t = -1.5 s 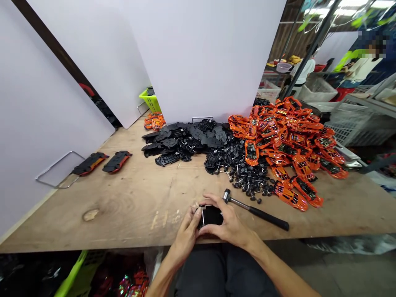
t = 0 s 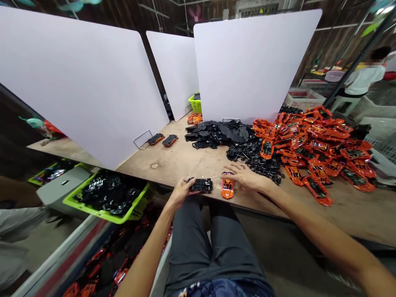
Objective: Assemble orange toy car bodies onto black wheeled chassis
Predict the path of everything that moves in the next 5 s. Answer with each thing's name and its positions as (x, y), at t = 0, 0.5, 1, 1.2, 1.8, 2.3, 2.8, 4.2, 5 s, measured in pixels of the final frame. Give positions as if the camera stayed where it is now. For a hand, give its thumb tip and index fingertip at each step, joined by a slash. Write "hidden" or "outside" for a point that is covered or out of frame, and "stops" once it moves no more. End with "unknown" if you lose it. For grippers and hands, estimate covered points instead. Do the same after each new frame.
black toy car chassis: (200, 186) (208, 186) (218, 188) (218, 189) (218, 187) (229, 184) (235, 186) stops
orange toy car body: (228, 186) (242, 187) (225, 184) (220, 185) (220, 182) (229, 186) (235, 187) stops
metal axle with black wheels: (209, 185) (217, 186) hidden hidden hidden hidden hidden hidden hidden
left hand: (197, 179)/(192, 183) (206, 178)/(201, 182) (214, 173)/(218, 180) (215, 175)/(216, 182) (217, 180)/(212, 181) (228, 186)/(228, 186) (236, 191)/(234, 190) (231, 183)/(231, 186) (231, 183)/(232, 186)
right hand: (236, 189)/(223, 179) (240, 185)/(243, 186) (223, 190)/(222, 179) (219, 192)/(218, 181) (223, 190)/(223, 178) (234, 187)/(234, 184) (236, 187)/(238, 185) (235, 189)/(239, 185) (236, 191)/(239, 187)

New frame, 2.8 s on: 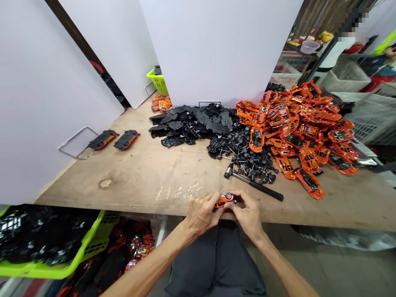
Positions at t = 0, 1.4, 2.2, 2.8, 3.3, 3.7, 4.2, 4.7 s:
small hammer with black handle: (254, 184) (254, 184) (254, 184) (254, 184) (253, 187) (249, 215) (246, 203) (257, 193)
black toy car chassis: (224, 199) (222, 197) (223, 198) (230, 196) (216, 222) (213, 225) (213, 224) (217, 238)
orange toy car body: (225, 201) (222, 201) (222, 202) (230, 202) (214, 237) (209, 238) (210, 236) (226, 244)
left hand: (226, 207)/(223, 205) (219, 198)/(219, 201) (219, 198)/(220, 202) (220, 215)/(223, 200) (217, 221)/(225, 220) (213, 223)/(223, 220) (212, 222)/(222, 220) (224, 229)/(226, 225)
right hand: (226, 201)/(228, 196) (225, 203)/(228, 196) (226, 205)/(228, 198) (226, 199)/(227, 195) (243, 189)/(242, 185) (249, 212)/(228, 202) (242, 203)/(224, 194) (252, 197)/(244, 186)

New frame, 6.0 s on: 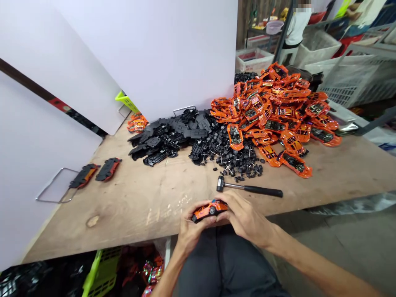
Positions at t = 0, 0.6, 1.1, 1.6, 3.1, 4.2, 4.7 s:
black toy car chassis: (209, 214) (93, 172) hidden hidden hidden hidden hidden
orange toy car body: (209, 210) (97, 179) (75, 189) stops
black toy car chassis: hidden hidden (174, 143) (199, 191) (186, 217) (195, 208) (208, 203)
orange toy car body: hidden hidden hidden hidden (213, 195) (196, 214) (208, 207)
metal axle with black wheels: hidden hidden hidden (192, 191) (197, 212) hidden hidden
left hand: (216, 217)/(211, 204) (117, 165)/(112, 169) (183, 145)/(178, 146) (189, 186)/(188, 188) (177, 214)/(176, 215) (188, 216)/(186, 212) (207, 213)/(208, 207)
right hand: (223, 211)/(212, 198) (251, 168)/(247, 164) (211, 168)/(211, 169) (195, 199)/(194, 182) (217, 201)/(207, 185) (201, 217)/(198, 199) (209, 208)/(213, 200)

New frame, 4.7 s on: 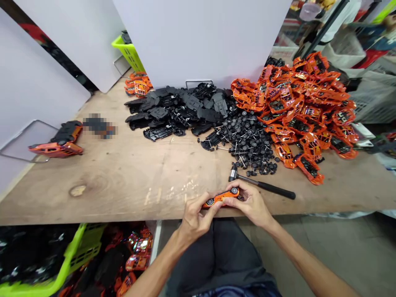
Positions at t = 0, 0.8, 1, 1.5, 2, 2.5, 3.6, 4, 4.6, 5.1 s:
black toy car chassis: (222, 195) (226, 196) (225, 197) (221, 198) (217, 198) (222, 197) (219, 203) (221, 197) stops
left hand: (219, 205)/(221, 198) (228, 203)/(221, 198) (229, 205)/(220, 199) (222, 205)/(221, 198) (220, 206)/(217, 199) (221, 206)/(222, 199) (224, 206)/(217, 193) (219, 201)/(220, 202) (218, 198)/(221, 202) (217, 198)/(218, 201)
right hand: (224, 201)/(226, 192) (225, 202)/(226, 194) (225, 201)/(225, 196) (225, 196)/(222, 195) (224, 195)/(218, 193) (223, 198)/(224, 195) (231, 204)/(225, 196) (228, 203)/(224, 196) (225, 204)/(227, 196) (225, 204)/(228, 196)

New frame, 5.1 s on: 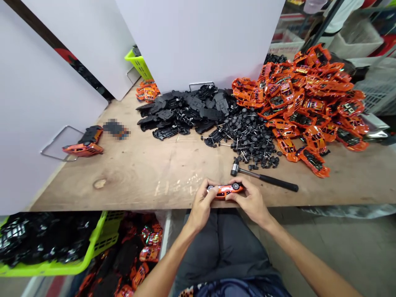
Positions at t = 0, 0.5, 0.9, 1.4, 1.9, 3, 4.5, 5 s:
small hammer with black handle: (264, 177) (264, 177) (264, 177) (264, 177) (264, 177) (261, 175) (274, 194) (251, 173)
black toy car chassis: (224, 187) (224, 187) (221, 188) (219, 187) (223, 189) (220, 217) (216, 215) (209, 216)
orange toy car body: (224, 191) (224, 191) (222, 192) (219, 191) (222, 192) (213, 215) (210, 229) (222, 212)
left hand: (217, 187)/(219, 190) (224, 192)/(222, 189) (224, 192)/(221, 189) (224, 191)/(221, 189) (224, 192)/(221, 193) (229, 229)/(228, 222) (215, 215)/(227, 211) (220, 216)/(221, 204)
right hand: (226, 193)/(229, 186) (227, 196)/(226, 189) (225, 186)/(229, 195) (223, 186)/(225, 192) (230, 196)/(231, 189) (252, 179)/(250, 175) (257, 196)/(240, 187) (242, 184)/(237, 173)

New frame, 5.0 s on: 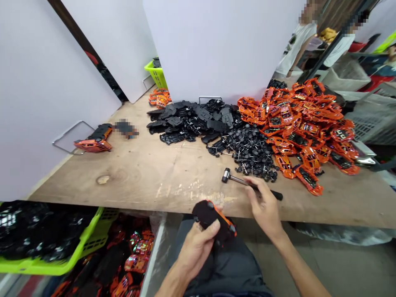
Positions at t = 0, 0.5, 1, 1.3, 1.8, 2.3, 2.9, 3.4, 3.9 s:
black toy car chassis: (211, 221) (219, 206) (222, 204) (223, 203) (138, 170) (79, 155) stops
orange toy car body: (223, 219) (219, 201) (223, 200) (224, 198) (132, 167) (77, 149) stops
black toy car chassis: hidden hidden hidden hidden (170, 139) (170, 139) (170, 137) (195, 172) (206, 186)
metal axle with black wheels: hidden hidden hidden hidden hidden hidden (231, 138) (206, 168) (218, 185)
left hand: (221, 223)/(221, 211) (222, 210)/(221, 196) (220, 209)/(217, 197) (219, 207)/(213, 195) (147, 168)/(141, 165) (170, 140)/(162, 142) (172, 140)/(163, 139) (190, 171)/(188, 167) (200, 182)/(195, 180)
right hand: (243, 194)/(239, 183) (225, 204)/(228, 195) (225, 209)/(227, 196) (235, 204)/(225, 195) (260, 190)/(257, 185) (227, 162)/(224, 158) (228, 143)/(228, 144) (210, 177)/(212, 155) (217, 168)/(216, 146)

